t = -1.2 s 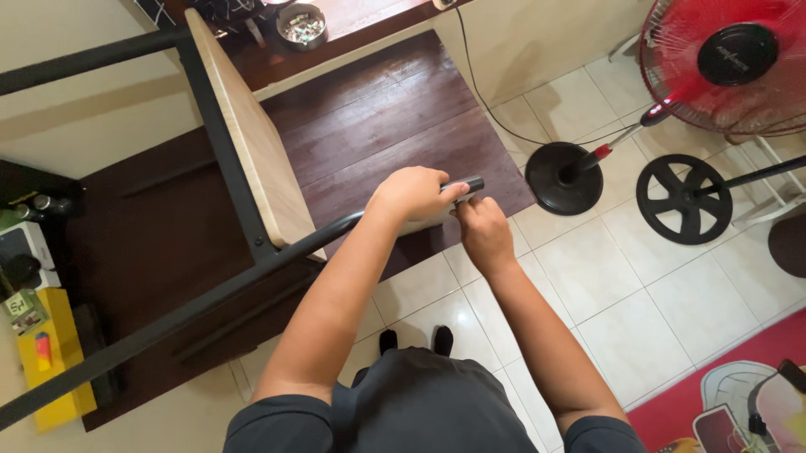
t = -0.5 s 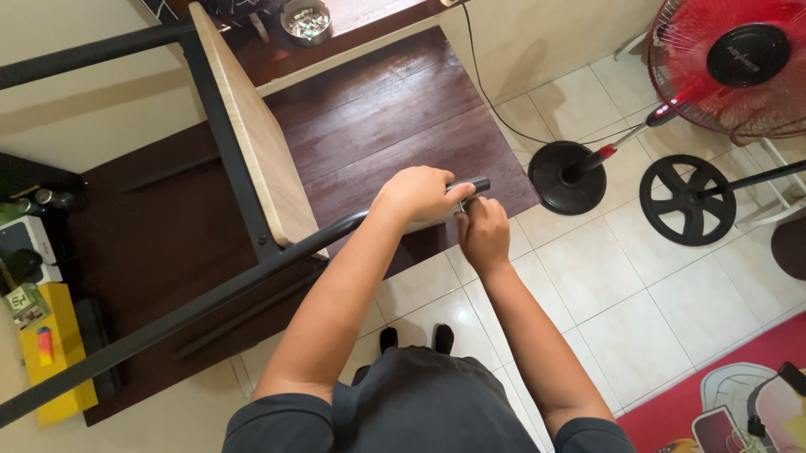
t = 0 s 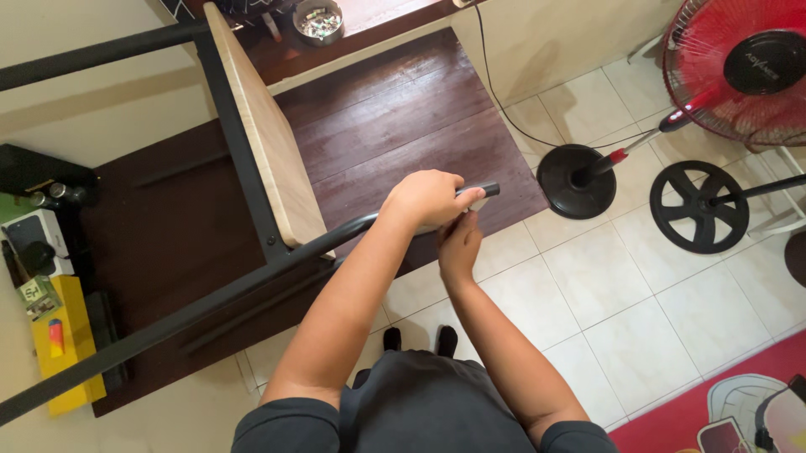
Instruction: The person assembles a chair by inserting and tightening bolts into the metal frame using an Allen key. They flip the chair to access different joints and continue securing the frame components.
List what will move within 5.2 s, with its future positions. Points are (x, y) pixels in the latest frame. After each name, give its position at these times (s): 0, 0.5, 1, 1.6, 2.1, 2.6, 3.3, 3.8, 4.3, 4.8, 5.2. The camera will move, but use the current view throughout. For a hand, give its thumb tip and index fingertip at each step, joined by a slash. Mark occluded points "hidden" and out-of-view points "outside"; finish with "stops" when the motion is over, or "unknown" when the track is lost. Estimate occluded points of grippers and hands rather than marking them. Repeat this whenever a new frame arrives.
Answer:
small metal Allen key: (463, 215) (462, 218) (461, 220) (454, 220) (456, 216) (457, 218) (455, 213) (458, 212) (478, 229) (467, 234) (466, 220)
left hand: (481, 194)/(454, 201) (480, 193)/(451, 201) (481, 193)/(452, 205) (477, 195)/(451, 201) (476, 194)/(450, 202) (465, 203)/(447, 199) (405, 228)/(394, 211) (411, 228)/(394, 217) (406, 224)/(389, 215) stops
right hand: (474, 210)/(448, 227) (475, 212)/(443, 230) (473, 203)/(449, 230) (472, 206)/(449, 229) (470, 205)/(453, 226) (461, 206)/(448, 220) (458, 210)/(446, 214) (465, 210)/(449, 216) (483, 234)/(475, 232) (468, 239)/(469, 230) (467, 226)/(468, 222)

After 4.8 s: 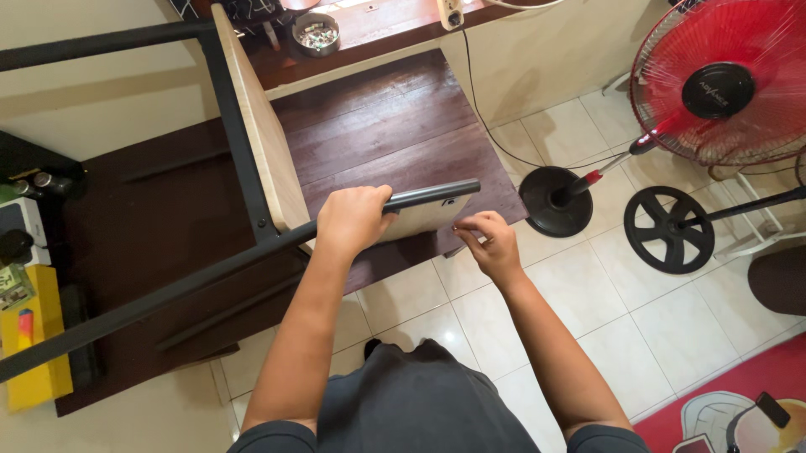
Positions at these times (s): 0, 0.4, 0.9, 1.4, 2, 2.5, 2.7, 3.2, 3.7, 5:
small metal Allen key: (456, 228) (455, 214) (453, 208) (452, 208) (454, 200) (456, 201) (456, 201) (461, 198) (461, 202) (452, 225)
left hand: (395, 218)/(379, 207) (395, 216)/(379, 206) (395, 216)/(380, 207) (395, 217)/(380, 208) (396, 211)/(381, 203) (396, 211)/(381, 201) (397, 209)/(382, 200) (395, 209)/(380, 199) (399, 206)/(384, 197) (398, 209)/(391, 188)
right hand: (456, 233)/(458, 224) (456, 219)/(457, 214) (456, 214)/(457, 211) (455, 213)/(457, 209) (459, 208)/(459, 206) (458, 207)/(468, 205) (457, 204)/(470, 207) (453, 201)/(468, 197) (448, 199)/(481, 205) (450, 227)/(455, 227)

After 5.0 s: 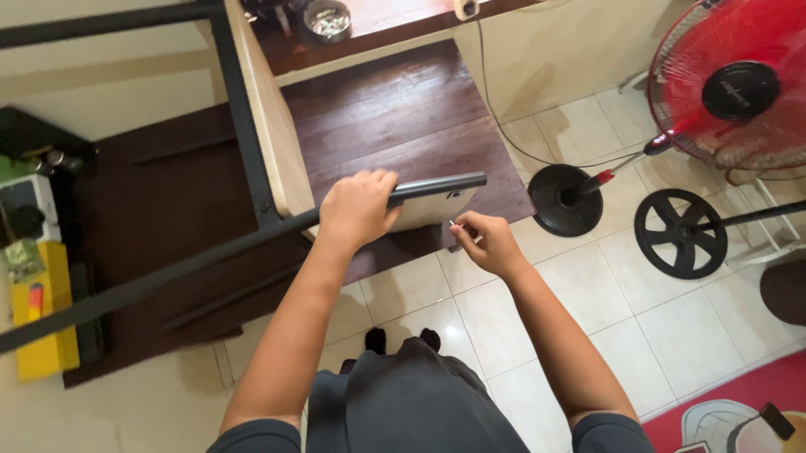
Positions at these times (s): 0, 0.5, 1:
small metal Allen key: (453, 225) (388, 264) (247, 305)
left hand: (400, 207)/(394, 185) (338, 321)/(338, 308) (211, 378)/(203, 365)
right hand: (452, 227)/(457, 227) (374, 268)/(385, 271) (242, 311)/(231, 315)

